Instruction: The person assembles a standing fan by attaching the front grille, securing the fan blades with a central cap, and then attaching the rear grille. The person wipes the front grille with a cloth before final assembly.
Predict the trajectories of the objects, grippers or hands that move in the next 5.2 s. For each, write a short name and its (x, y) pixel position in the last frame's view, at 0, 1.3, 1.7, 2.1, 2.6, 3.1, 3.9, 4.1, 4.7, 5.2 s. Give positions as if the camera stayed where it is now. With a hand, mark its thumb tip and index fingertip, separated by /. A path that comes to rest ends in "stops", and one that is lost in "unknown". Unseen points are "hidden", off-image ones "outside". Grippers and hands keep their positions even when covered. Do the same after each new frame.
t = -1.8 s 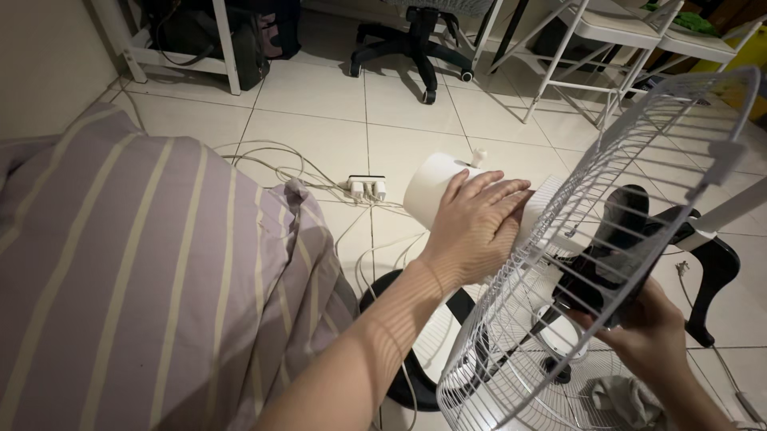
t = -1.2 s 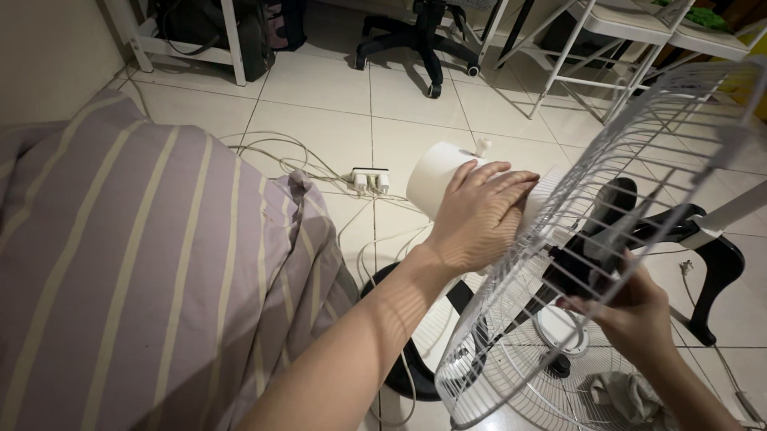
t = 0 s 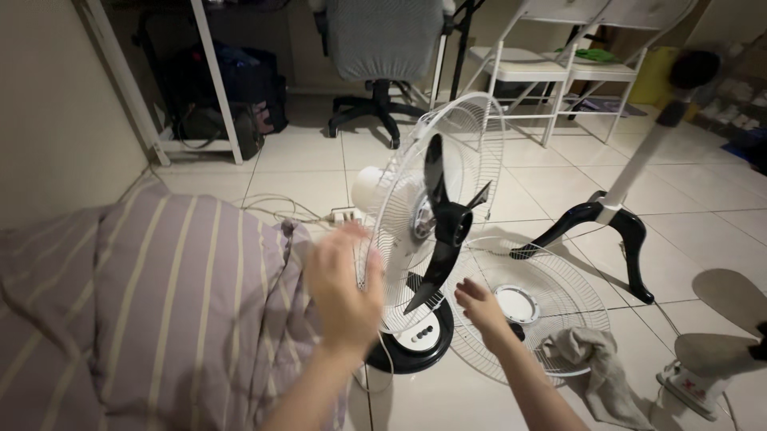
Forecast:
white electric fan with rear grille and black base: (413, 221) (419, 202) (414, 207) (414, 205) (414, 204) (422, 197) stops
black three-blade fan propeller: (451, 223) (451, 223) (451, 223) (451, 223) (426, 216) (424, 218) (428, 222) (426, 222) (416, 222) (426, 205)
left hand: (373, 253)/(365, 238) (417, 292)/(398, 244) (415, 289)/(393, 243) (397, 296)/(378, 251) (396, 274)/(382, 240) (391, 276)/(377, 250) (393, 232)/(371, 206) (401, 236)/(380, 211) (408, 251)/(401, 242) (314, 234)/(306, 226)
right hand: (459, 292)/(465, 278) (417, 349)/(423, 297) (404, 354)/(424, 310) (391, 373)/(391, 326) (391, 352)/(392, 315) (510, 283)/(516, 266) (474, 231)/(463, 200) (451, 228)/(450, 207) (435, 223)/(427, 200) (452, 213)/(478, 201)

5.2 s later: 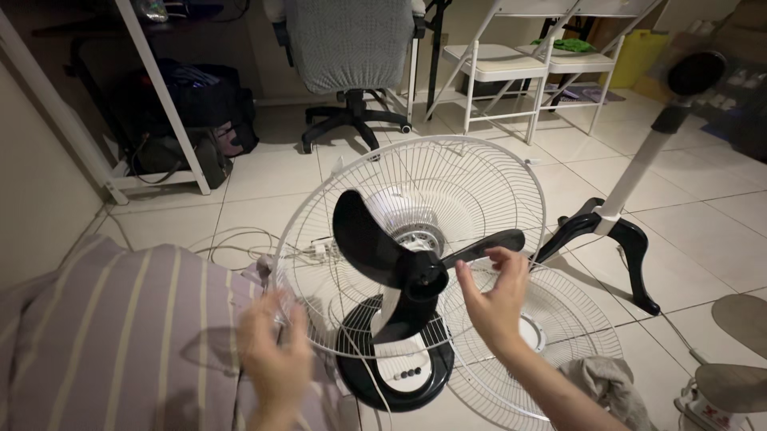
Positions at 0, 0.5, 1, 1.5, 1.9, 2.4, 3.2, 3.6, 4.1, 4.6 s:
white electric fan with rear grille and black base: (416, 245) (416, 245) (415, 233) (398, 247) (398, 263) (408, 273) (391, 265) (391, 265) (395, 282) (415, 298)
black three-blade fan propeller: (423, 275) (423, 275) (423, 275) (423, 275) (423, 275) (460, 285) (456, 276) (446, 278) (445, 288) (455, 292)
left hand: (295, 306)/(284, 294) (297, 314)/(309, 317) (361, 286)/(363, 284) (397, 292)/(389, 280) (383, 311)/(363, 282) (385, 261)/(396, 241) (388, 269)/(404, 253) (376, 258)/(400, 244) (327, 257)/(367, 248) (364, 372)/(340, 334)
right hand: (460, 265)/(489, 248) (454, 290)/(464, 272) (444, 289)/(437, 283) (461, 277)/(454, 275) (472, 277)/(487, 243) (473, 301)/(475, 257) (478, 306)/(473, 249) (465, 309)/(469, 257) (452, 319)/(464, 257) (453, 319)/(466, 259)

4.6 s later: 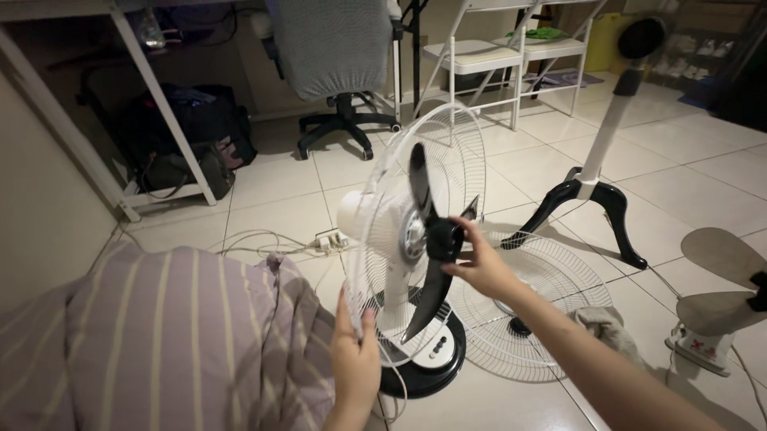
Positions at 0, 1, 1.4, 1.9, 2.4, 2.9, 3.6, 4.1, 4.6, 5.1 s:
white electric fan with rear grille and black base: (405, 233) (401, 210) (398, 215) (396, 230) stops
black three-blade fan propeller: (442, 239) (425, 224) (425, 224) (425, 224) (425, 224) (425, 238) (425, 248) (431, 255) (429, 259) (421, 248)
left hand: (371, 310)/(349, 285) (330, 304)/(318, 301) (344, 328)/(346, 324) (320, 319)/(323, 321) (361, 330)/(314, 314) (398, 323)/(361, 281) (378, 339)/(345, 290) (401, 323)/(365, 268) (406, 323)/(372, 268) (400, 317)/(368, 264)
right hand: (446, 271)/(452, 219) (478, 305)/(467, 302) (426, 329)/(440, 303) (420, 348)/(443, 323) (452, 335)/(452, 336) (459, 255)/(459, 217) (474, 278)/(457, 231) (480, 278)/(444, 241) (435, 293)/(434, 229) (443, 290)/(454, 237)

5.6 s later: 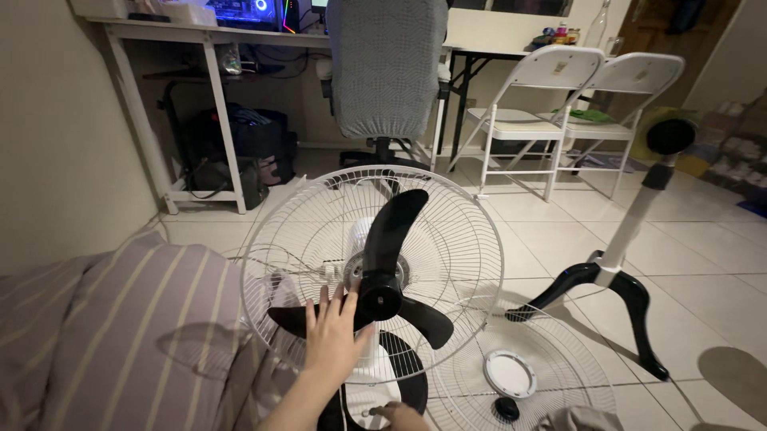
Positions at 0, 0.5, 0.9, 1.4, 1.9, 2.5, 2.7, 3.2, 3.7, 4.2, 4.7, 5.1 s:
black three-blade fan propeller: (380, 296) (376, 286) (376, 281) (378, 281) (378, 282) (381, 290) (386, 289) (386, 289) (388, 286) (389, 288) (388, 283) (392, 280)
round black blade cap: (506, 409) (506, 409) (506, 409) (506, 409) (506, 409) (506, 409) (506, 409) (506, 409) (506, 409) (510, 419) (494, 360) (414, 322)
left hand: (373, 328)/(352, 281) (373, 317)/(344, 282) (366, 311)/(348, 271) (357, 317)/(337, 262) (329, 324)/(317, 290) (338, 328)/(327, 293) (323, 339)/(314, 309) (340, 334)/(324, 291) (374, 335)/(355, 291) (375, 343)/(359, 300) (387, 328)/(365, 296) (384, 328)/(375, 304)
right hand: (377, 425)/(366, 406) (364, 407)/(349, 391) (377, 420)/(364, 405) (400, 273)/(379, 248) (412, 364)/(427, 317) (415, 317)/(426, 276) (411, 355)/(418, 319) (390, 321)/(411, 276) (404, 341)/(423, 299) (501, 419)/(502, 399) (498, 359)/(498, 352) (426, 333)/(416, 317)

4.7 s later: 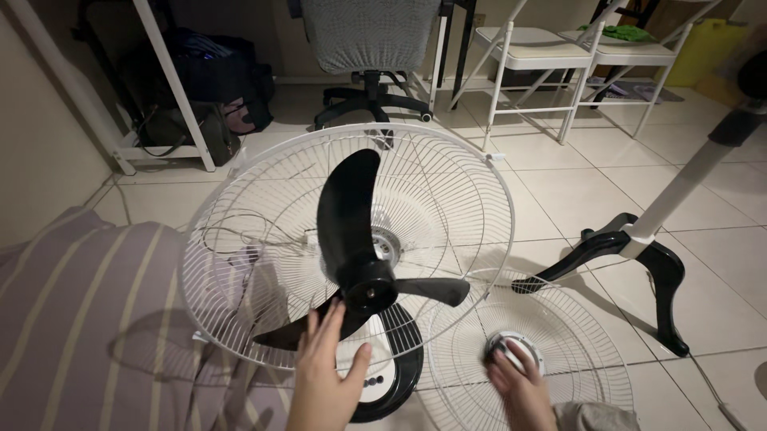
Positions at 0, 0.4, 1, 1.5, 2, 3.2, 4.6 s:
round black blade cap: (495, 352) (398, 343) (328, 355) (364, 384) (369, 391) (369, 417) (389, 405)
left hand: (367, 344)/(339, 302) (361, 357)/(350, 320) (325, 362)/(326, 343) (356, 393)/(357, 364) (343, 392)/(357, 360) (343, 407)/(382, 394) (360, 420)/(363, 391)
right hand: (500, 353)/(499, 340) (417, 359)/(404, 329) (370, 391)/(368, 356) (386, 391)/(389, 363) (410, 401)/(403, 367) outside/(416, 377) (427, 424)/(418, 401)

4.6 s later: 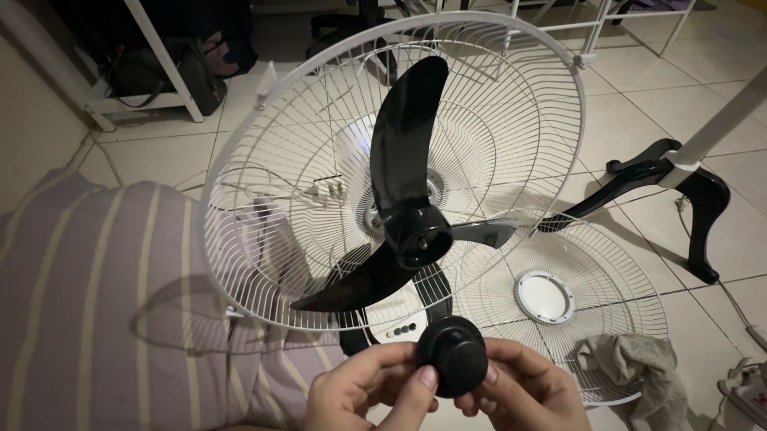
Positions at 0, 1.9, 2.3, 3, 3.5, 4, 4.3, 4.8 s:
round black blade cap: (452, 357) (450, 364) (442, 325) (429, 256) (426, 249) (424, 293) (453, 365) (482, 393)
left hand: (425, 376)/(422, 345) (429, 380)/(436, 361) (427, 350)/(424, 321) (358, 305)/(344, 262) (352, 309)/(344, 272) (365, 305)/(358, 277) (415, 352)/(429, 335) (454, 363)/(451, 351)
right hand: (486, 371)/(472, 349) (488, 365)/(476, 346) (432, 354)/(454, 302) (415, 271)/(434, 248) (418, 272)/(428, 244) (423, 320)/(443, 288) (467, 404)/(496, 346) (540, 399)/(525, 375)

